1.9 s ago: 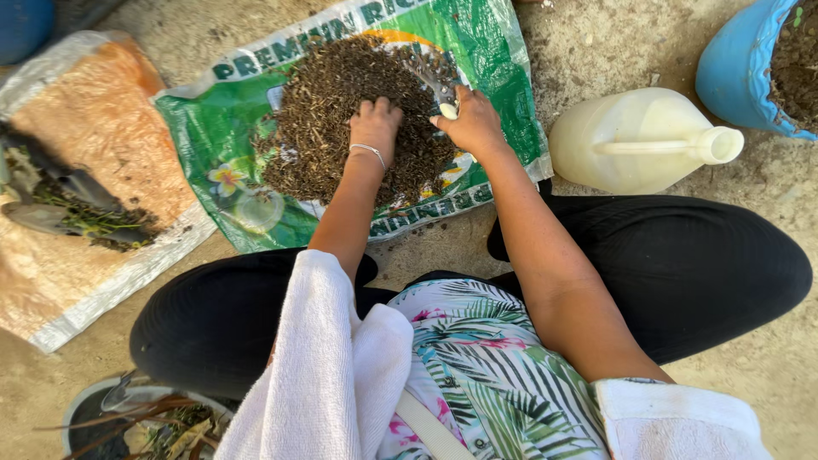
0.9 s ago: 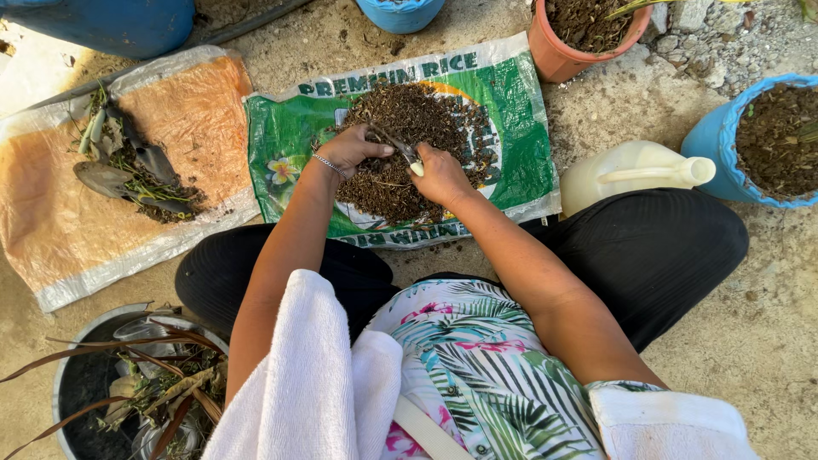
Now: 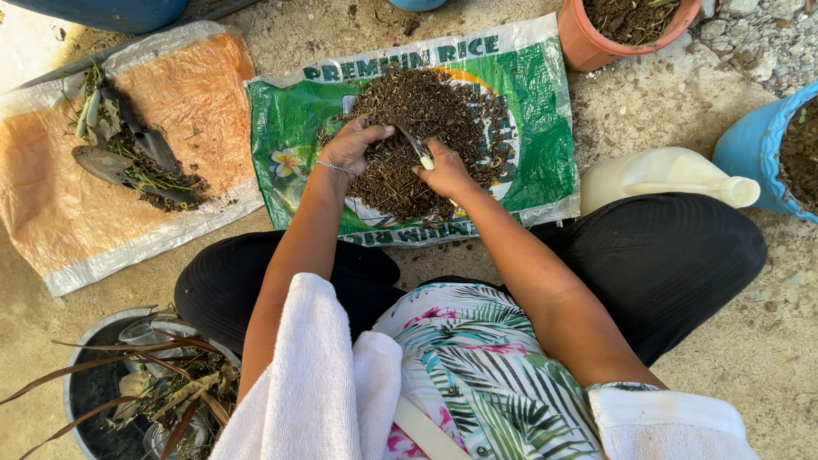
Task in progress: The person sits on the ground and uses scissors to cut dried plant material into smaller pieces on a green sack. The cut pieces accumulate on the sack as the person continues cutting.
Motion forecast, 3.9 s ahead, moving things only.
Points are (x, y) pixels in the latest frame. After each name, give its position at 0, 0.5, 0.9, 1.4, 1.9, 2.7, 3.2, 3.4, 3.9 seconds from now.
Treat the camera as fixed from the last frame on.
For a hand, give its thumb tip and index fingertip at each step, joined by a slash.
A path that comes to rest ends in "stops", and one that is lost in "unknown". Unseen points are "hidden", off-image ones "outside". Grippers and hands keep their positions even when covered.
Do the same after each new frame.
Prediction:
right hand: (415, 171)/(424, 146) (422, 165)/(431, 152) (419, 166)/(429, 149) (407, 169)/(425, 134) (414, 162)/(425, 140) (418, 160)/(435, 126) (421, 163)/(428, 131) stops

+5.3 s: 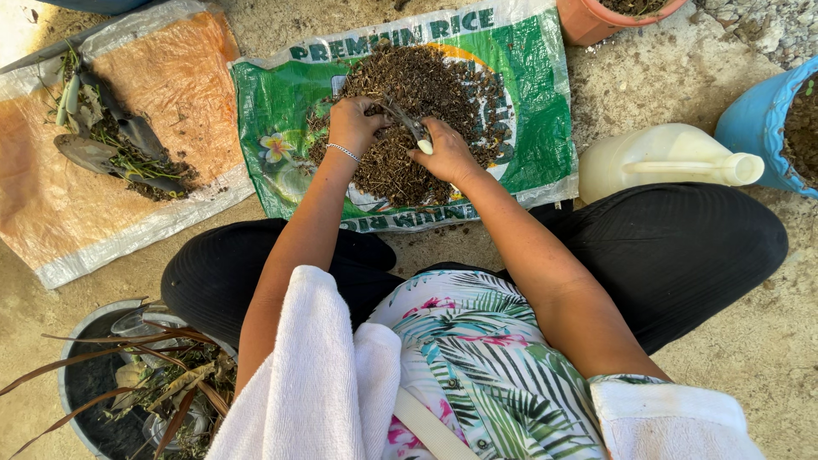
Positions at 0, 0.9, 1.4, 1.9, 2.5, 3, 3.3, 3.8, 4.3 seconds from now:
white-handled garden scissors: (418, 133) (427, 120) (432, 114) (457, 130) (440, 132) (459, 118) (468, 105) (471, 96) (469, 92)
metal trowel with dark handle: (134, 129) (134, 129) (134, 129) (134, 129) (134, 129) (134, 129) (134, 129) (141, 140) (134, 150)
left hand: (387, 121)/(382, 111) (389, 107)/(369, 101) (357, 99)/(350, 103) (363, 107)/(366, 91) (277, 121)/(295, 100) (218, 147)/(213, 147) (212, 167)/(209, 169) (212, 168)/(176, 168) (210, 186)/(166, 186)
right hand: (411, 154)/(426, 119) (436, 152)/(443, 97) (439, 144)/(447, 91) (438, 139)/(449, 117) (422, 144)/(441, 108) (437, 132)/(451, 109) (440, 120)/(451, 90) (438, 108)/(458, 72) (440, 106)/(453, 69)

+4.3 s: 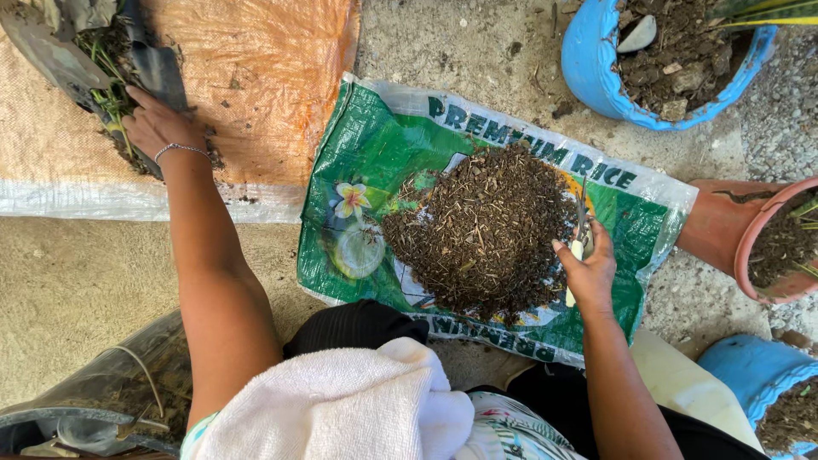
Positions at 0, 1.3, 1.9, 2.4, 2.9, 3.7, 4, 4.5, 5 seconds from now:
white-handled garden scissors: (579, 243) (594, 263) (532, 326) stops
metal trowel with dark handle: (155, 68) (124, 161) outside (530, 317) (527, 337) (540, 325) (548, 328) (547, 319) (543, 314)
bunch of dried leaves and stems: outside outside outside outside outside outside outside (99, 386) (79, 389)
large black bucket: (96, 409) (96, 409) (96, 409) (96, 409) (96, 409) (36, 352) (33, 361) stops
left hand: (191, 119)/(122, 86) (98, 110)/(101, 108) (286, 315)/(269, 307) (385, 284)/(376, 272) unknown
right hand: (556, 246)/(589, 221) (585, 262)/(606, 260) (468, 290)/(533, 243) (547, 344)/(570, 331) (525, 351)/(540, 350) (534, 353)/(554, 349) (539, 356)/(563, 355) (531, 355)/(556, 347) (528, 361)/(547, 344)

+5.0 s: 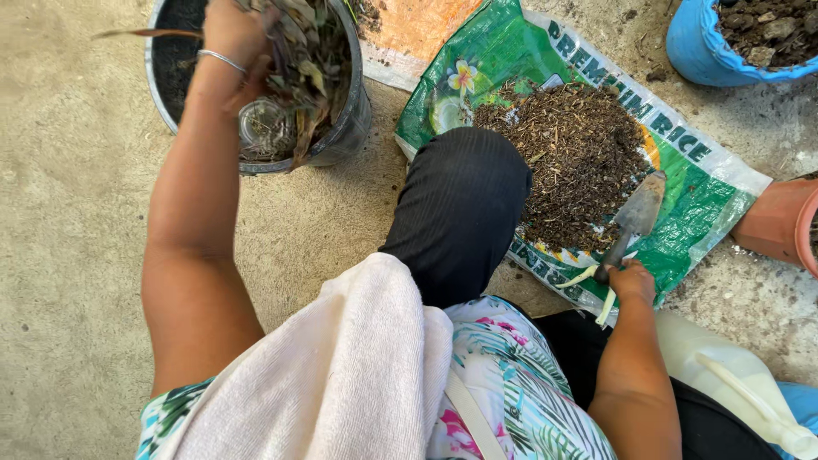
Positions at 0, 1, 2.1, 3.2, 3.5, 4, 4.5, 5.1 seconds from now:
metal trowel with dark handle: (631, 226) (698, 234) (698, 234) (698, 234) (695, 217) (740, 226) stops
bunch of dried leaves and stems: (300, 57) (526, 89) (542, 113) (565, 107) (565, 109) (568, 119) (549, 127) (552, 122)
left hand: (275, 29)/(250, 27) (516, 58)/(485, 58) (525, 78)/(525, 66) (549, 123)/(596, 81) (549, 137)/(584, 112) (550, 123)/(577, 117) (538, 113)/(558, 106) (535, 120)/(554, 113)
right hand: (603, 264)/(626, 259) (695, 214)/(702, 212) (775, 306)/(785, 270) (609, 249)/(639, 251) (619, 252)/(651, 248) (701, 210)/(703, 209) (596, 371)/(563, 330) (817, 375)/(758, 341)

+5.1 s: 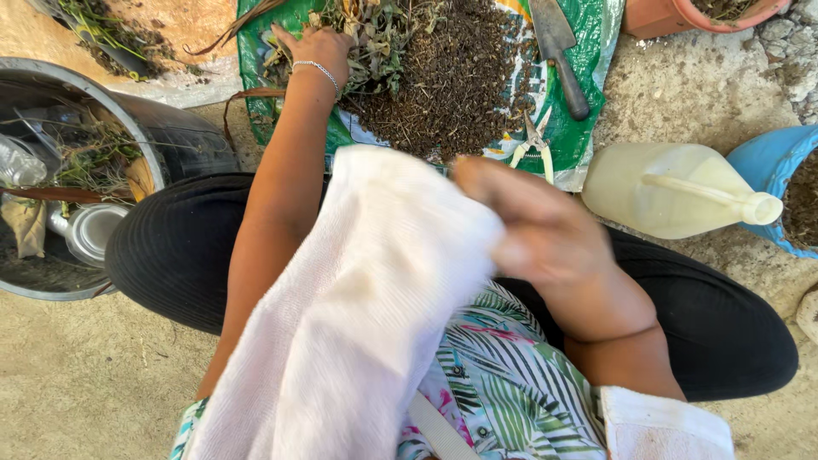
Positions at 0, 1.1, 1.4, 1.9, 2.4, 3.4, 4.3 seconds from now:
white-handled garden scissors: (534, 141) (534, 141) (534, 141) (531, 138) (549, 127) (454, 108) (455, 119)
bunch of dried leaves and stems: (358, 49) (350, 53) (356, 43) (342, 43) (349, 19) (353, 39) (358, 44)
left hand: (331, 63)/(346, 42) (320, 54)/(336, 39) (347, 40)/(338, 11) (335, 63)/(339, 16) (333, 37)/outside (403, 67)/(413, 57) (427, 71)/(428, 67)
right hand: (498, 246)/(478, 224) (422, 245)/(395, 209) (456, 130)/(465, 119) (498, 174)/(540, 129) (534, 139)/(548, 129) (441, 129)/(452, 105) (440, 137)/(446, 124)

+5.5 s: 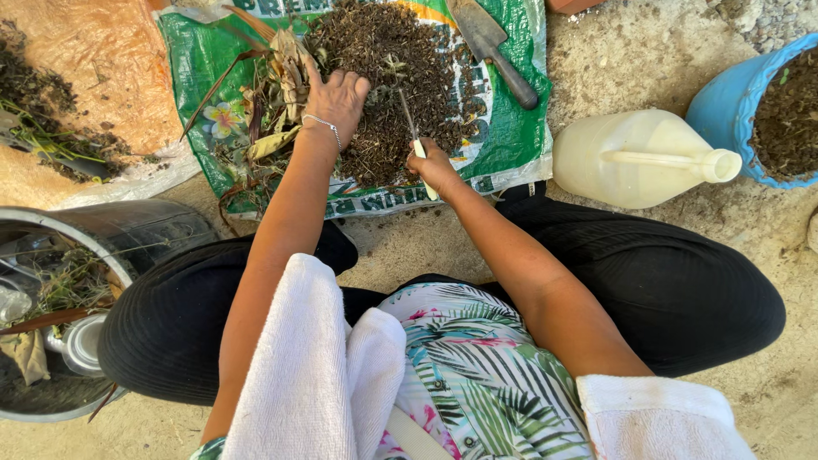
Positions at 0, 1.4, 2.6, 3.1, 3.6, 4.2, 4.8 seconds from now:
white-handled garden scissors: (417, 142) (409, 132) (394, 149) stops
bunch of dried leaves and stems: (284, 100) (284, 111) (283, 114) (288, 120) stops
left hand: (348, 105)/(358, 87) (370, 116)/(363, 101) (368, 121)/(359, 103) (363, 126)/(368, 115) (376, 126)/(365, 108) (366, 121)/(364, 115) (368, 122)/(371, 115)
right hand: (407, 162)/(411, 144) (400, 152)/(405, 139) (384, 170)/(401, 144) (384, 165)/(390, 156) (391, 169)/(394, 157) (380, 162)/(396, 152) (385, 163)/(393, 149)

